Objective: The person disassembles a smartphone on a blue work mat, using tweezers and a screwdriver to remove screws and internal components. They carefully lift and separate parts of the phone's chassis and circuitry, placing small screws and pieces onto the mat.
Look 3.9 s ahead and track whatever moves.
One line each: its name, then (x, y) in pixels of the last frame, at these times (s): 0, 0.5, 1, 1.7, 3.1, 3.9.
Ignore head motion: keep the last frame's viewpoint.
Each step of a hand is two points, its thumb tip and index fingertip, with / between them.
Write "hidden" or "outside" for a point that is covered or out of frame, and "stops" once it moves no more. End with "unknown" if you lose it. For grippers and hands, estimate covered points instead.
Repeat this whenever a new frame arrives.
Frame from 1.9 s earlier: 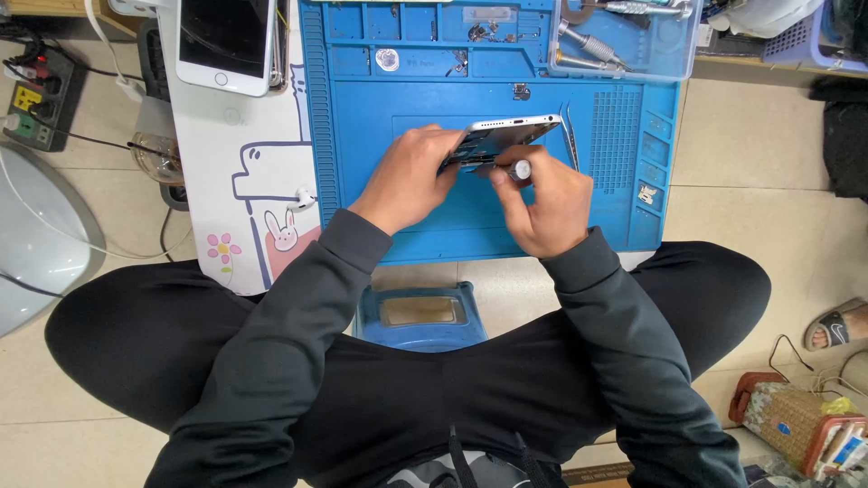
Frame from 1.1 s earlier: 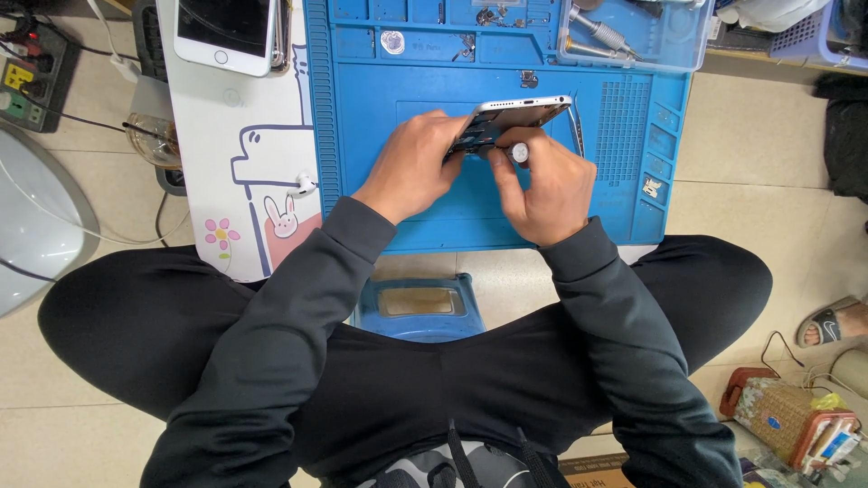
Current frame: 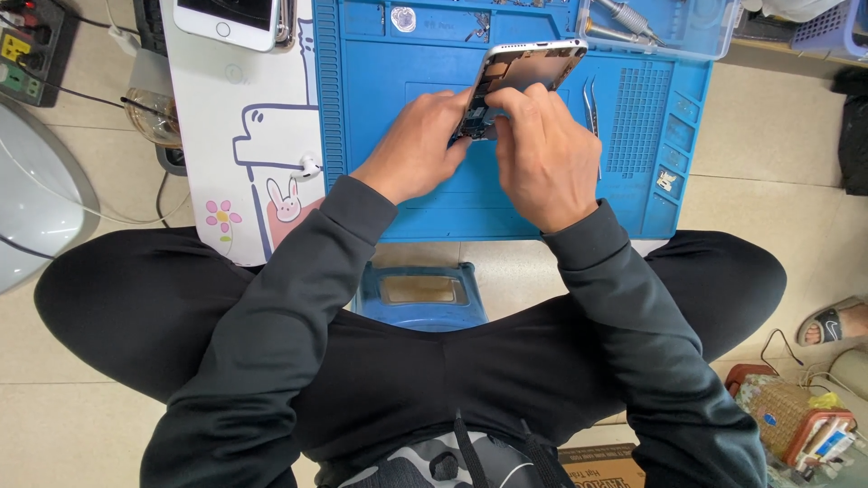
opened silver phone chassis: (518, 76) (521, 86) (522, 87) (521, 85) (521, 99) (521, 97)
left hand: (469, 137)/(492, 94) (469, 139)/(493, 106) (470, 138)/(495, 102) (473, 139)/(493, 99) (469, 132)/(487, 116) (471, 135)/(483, 126)
right hand: (508, 111)/(496, 100) (513, 115)/(504, 113) (501, 116)/(504, 120) (517, 115)/(499, 114) (496, 131)/(498, 124) (502, 133)/(503, 130)

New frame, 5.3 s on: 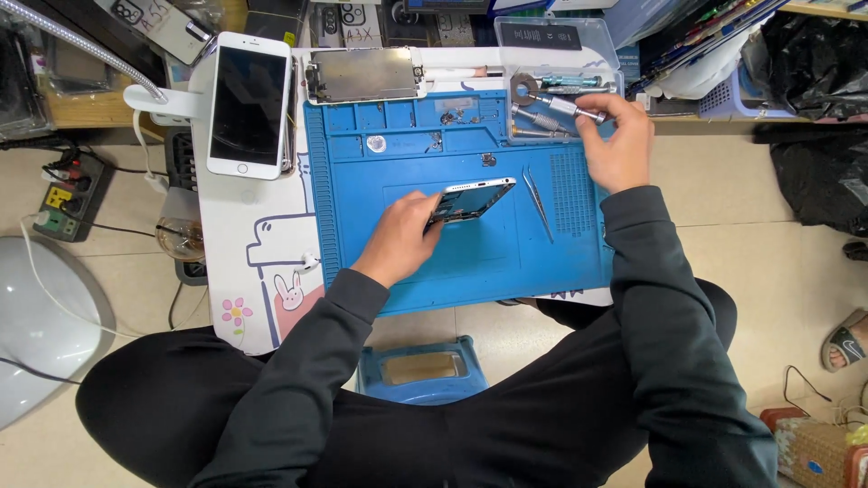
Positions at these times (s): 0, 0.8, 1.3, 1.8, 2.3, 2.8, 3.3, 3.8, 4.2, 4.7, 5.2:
opened silver phone chassis: (471, 201) (468, 202) (475, 209) (475, 226) (476, 204) stops
curved metal tweezers: (537, 202) (537, 202) (560, 216) (543, 218) (526, 233) (489, 233) stops
left hand: (436, 222)/(447, 212) (436, 221)/(446, 210) (435, 221)/(450, 213) (435, 219)/(456, 216) (437, 218)/(439, 223) (436, 218)/(433, 227) stops
right hand: (581, 120)/(578, 101) (537, 208)/(553, 200) (554, 216)/(557, 211) (534, 218)/(535, 215) (511, 227)/(508, 232) (475, 229)/(475, 225) stops

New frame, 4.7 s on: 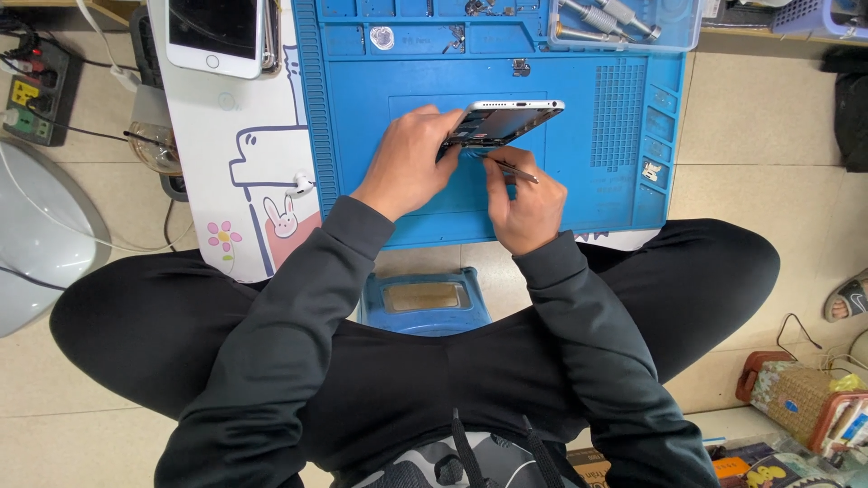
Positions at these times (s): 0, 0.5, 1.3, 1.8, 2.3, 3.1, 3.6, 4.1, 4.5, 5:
left hand: (454, 141)/(447, 154) (454, 141)/(449, 154) (454, 144)/(449, 155) (454, 144)/(447, 155) (454, 145)/(446, 156) (454, 143)/(443, 156) (451, 141)/(471, 119) (453, 142)/(462, 136) stops

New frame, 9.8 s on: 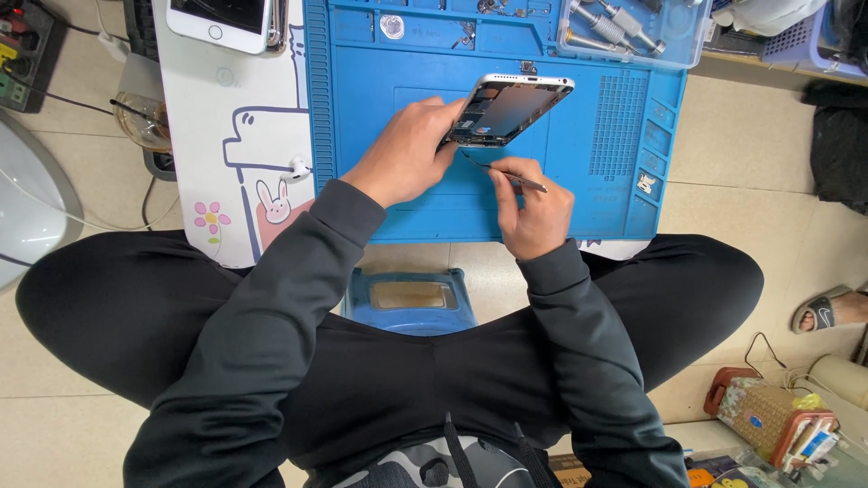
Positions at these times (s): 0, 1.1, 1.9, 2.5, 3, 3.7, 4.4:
opened silver phone chassis: (509, 110) (455, 172) (466, 163) stops
curved metal tweezers: (518, 179) (595, 134) (577, 133) (562, 136) (554, 135) (579, 271) (569, 278)
left hand: (456, 141)/(467, 134) (496, 189)/(501, 190) (469, 212)/(442, 188) (453, 242)/(394, 214) (489, 255)/(425, 223) (475, 233)/(419, 208) (478, 239)/(421, 213)
right hand: (499, 171)/(495, 169) (580, 125)/(570, 130) (562, 124)/(557, 130) (553, 128)/(544, 131) (538, 129)/(534, 125) (558, 270)/(552, 254) (545, 282)/(540, 268)

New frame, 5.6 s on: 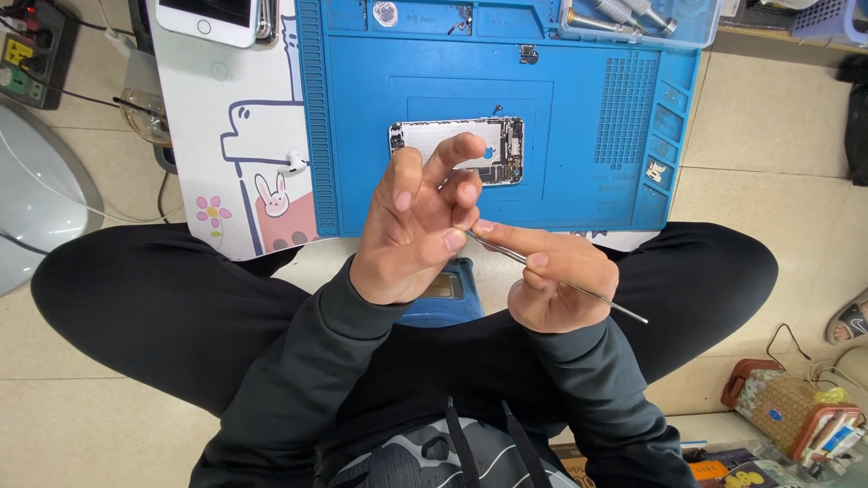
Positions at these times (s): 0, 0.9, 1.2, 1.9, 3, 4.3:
curved metal tweezers: (556, 275) (602, 250) (558, 276) (553, 275) (562, 259) (512, 319)
left hand: (462, 237)/(404, 212) (451, 235)/(390, 207) (457, 237)/(397, 214) (457, 237)/(398, 217) (459, 242)/(402, 224) (466, 260)/(410, 236)
right hand: (536, 283)/(527, 263) (600, 261)/(579, 240) (536, 275)/(527, 259) (526, 279)/(516, 260) (544, 264)/(526, 245) (496, 254)/(476, 258)

